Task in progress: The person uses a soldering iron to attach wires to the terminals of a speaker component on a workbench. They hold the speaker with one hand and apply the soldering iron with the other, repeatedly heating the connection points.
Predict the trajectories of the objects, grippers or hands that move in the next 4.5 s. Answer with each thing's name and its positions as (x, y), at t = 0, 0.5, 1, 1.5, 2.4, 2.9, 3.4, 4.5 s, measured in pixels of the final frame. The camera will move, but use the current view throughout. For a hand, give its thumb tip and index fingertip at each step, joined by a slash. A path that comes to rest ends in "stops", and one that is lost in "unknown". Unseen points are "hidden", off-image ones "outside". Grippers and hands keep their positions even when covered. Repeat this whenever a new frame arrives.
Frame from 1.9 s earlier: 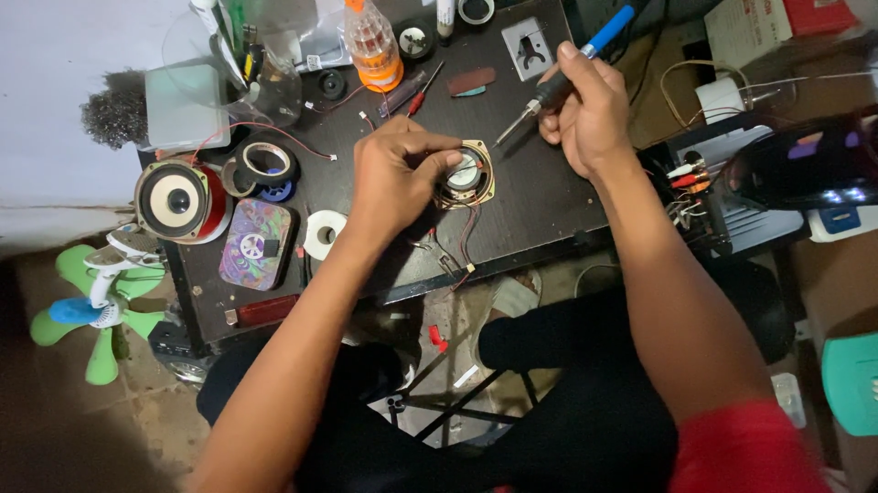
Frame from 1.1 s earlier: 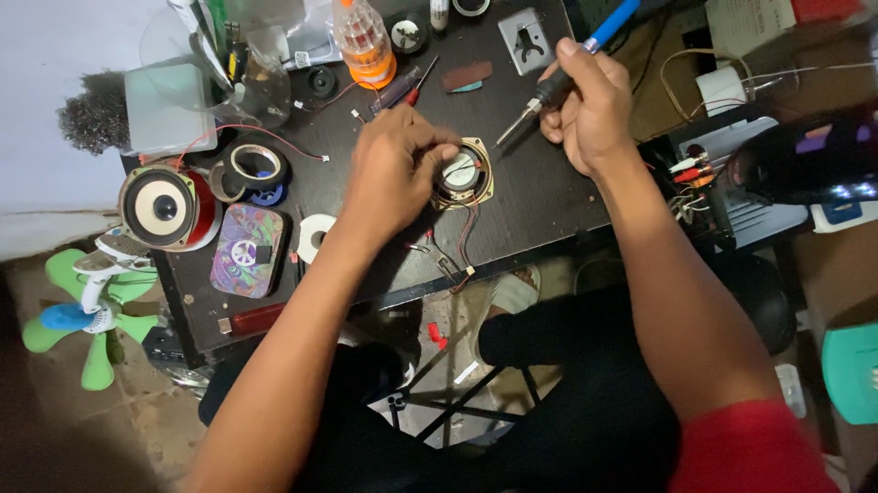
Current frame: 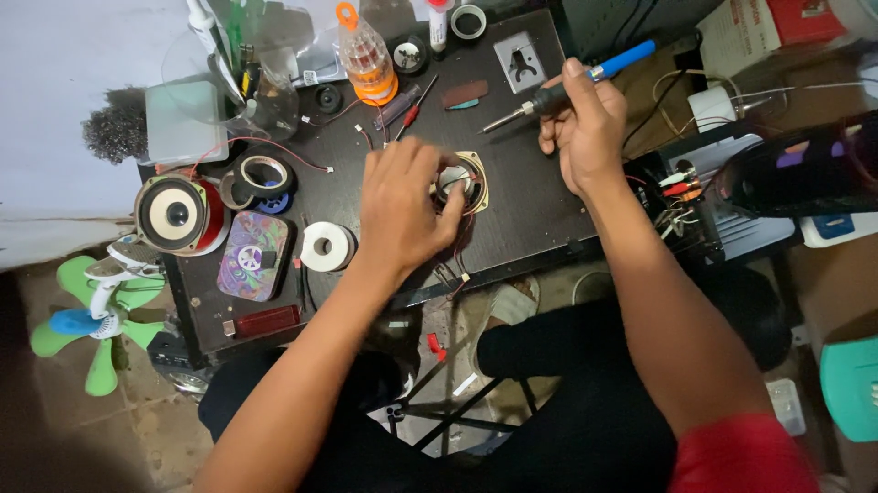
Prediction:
blue-handled soldering iron: (568, 90) (563, 90) (561, 90) (561, 89) (541, 81) (538, 83) stops
left hand: (458, 185)/(446, 169) (450, 177)/(449, 175) (435, 167)/(438, 163) (449, 163)/(444, 167) (448, 155)/(441, 167) stops
right hand: (570, 66)/(552, 94) (565, 61)/(549, 98) (566, 63)/(548, 97) (567, 61)/(549, 97) (533, 54)/(524, 93) (529, 56)/(522, 91) (527, 56)/(522, 92) (521, 59)/(516, 98)

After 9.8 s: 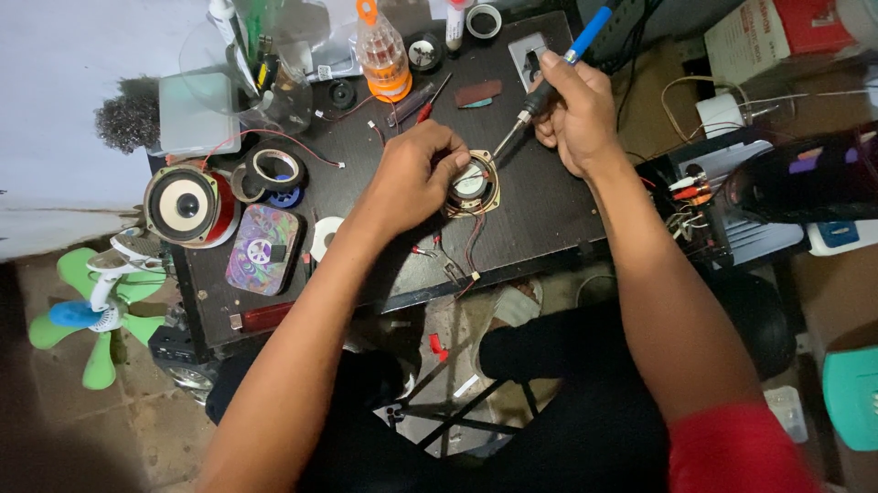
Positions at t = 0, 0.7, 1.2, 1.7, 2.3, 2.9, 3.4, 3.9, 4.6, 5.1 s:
blue-handled soldering iron: (551, 84) (549, 84) (548, 84) (547, 85) (548, 85) (566, 82) (568, 80) (585, 146) (571, 230) (550, 213)
right hand: (545, 55)/(538, 93) (540, 59)/(531, 98) (540, 59)/(532, 97) (539, 61)/(532, 97) (537, 61)/(533, 97) (569, 52)/(555, 89) (571, 51)/(553, 88) (563, 136)/(559, 122) (540, 223)/(555, 202) (532, 196)/(541, 174)

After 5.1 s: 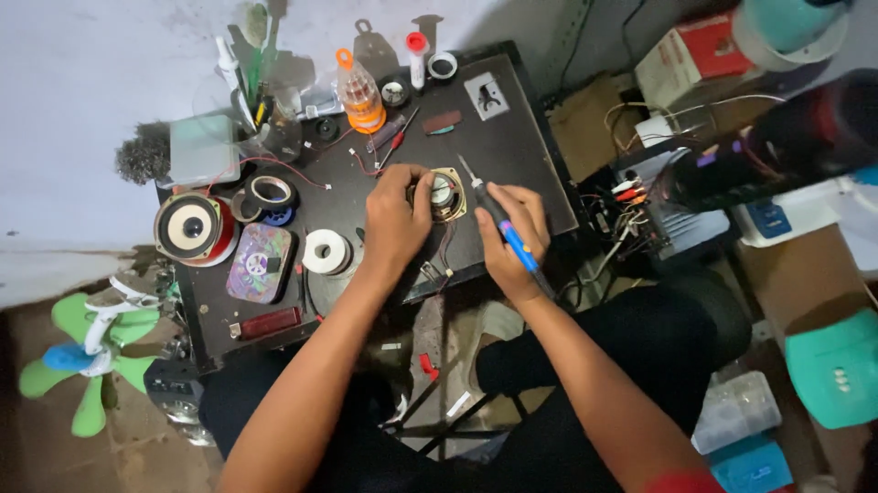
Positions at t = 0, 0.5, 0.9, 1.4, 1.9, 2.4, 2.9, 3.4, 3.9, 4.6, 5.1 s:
right hand: (483, 205)/(489, 185) (485, 210)/(490, 190) (483, 213)/(483, 194) (481, 218)/(478, 200) stops

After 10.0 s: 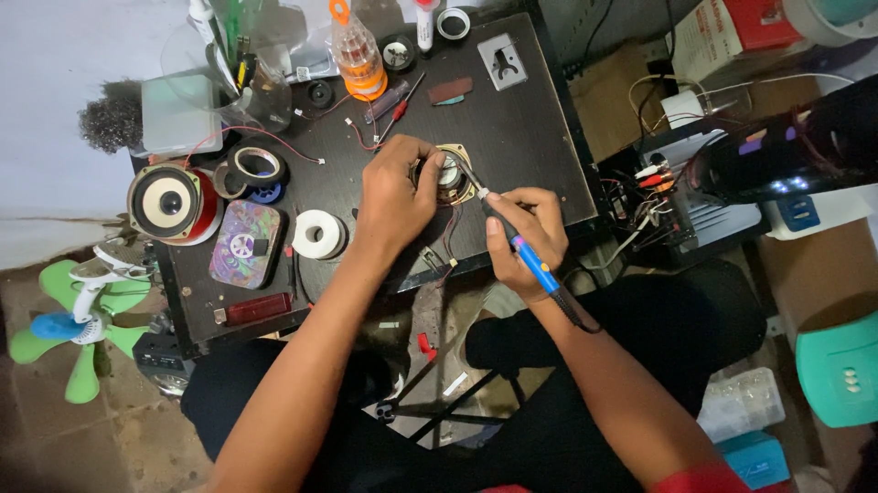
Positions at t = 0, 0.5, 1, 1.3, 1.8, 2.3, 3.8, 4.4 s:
blue-handled soldering iron: (510, 230) (510, 230) (509, 230) (508, 230) (510, 230) (508, 231) (514, 225) (541, 207)
left hand: (437, 153)/(436, 162) (437, 153)/(436, 163) (436, 154)/(437, 163) (436, 153)/(436, 162) (435, 153)/(436, 162) (435, 153)/(436, 163) (432, 152)/(433, 156) (360, 154)/(350, 125)
right hand: (494, 215)/(490, 197) (494, 214)/(489, 197) (494, 214)/(487, 197) (492, 215)/(488, 196) (493, 214)/(490, 196) (493, 215)/(488, 195) (500, 208)/(497, 190) (529, 192)/(528, 171)

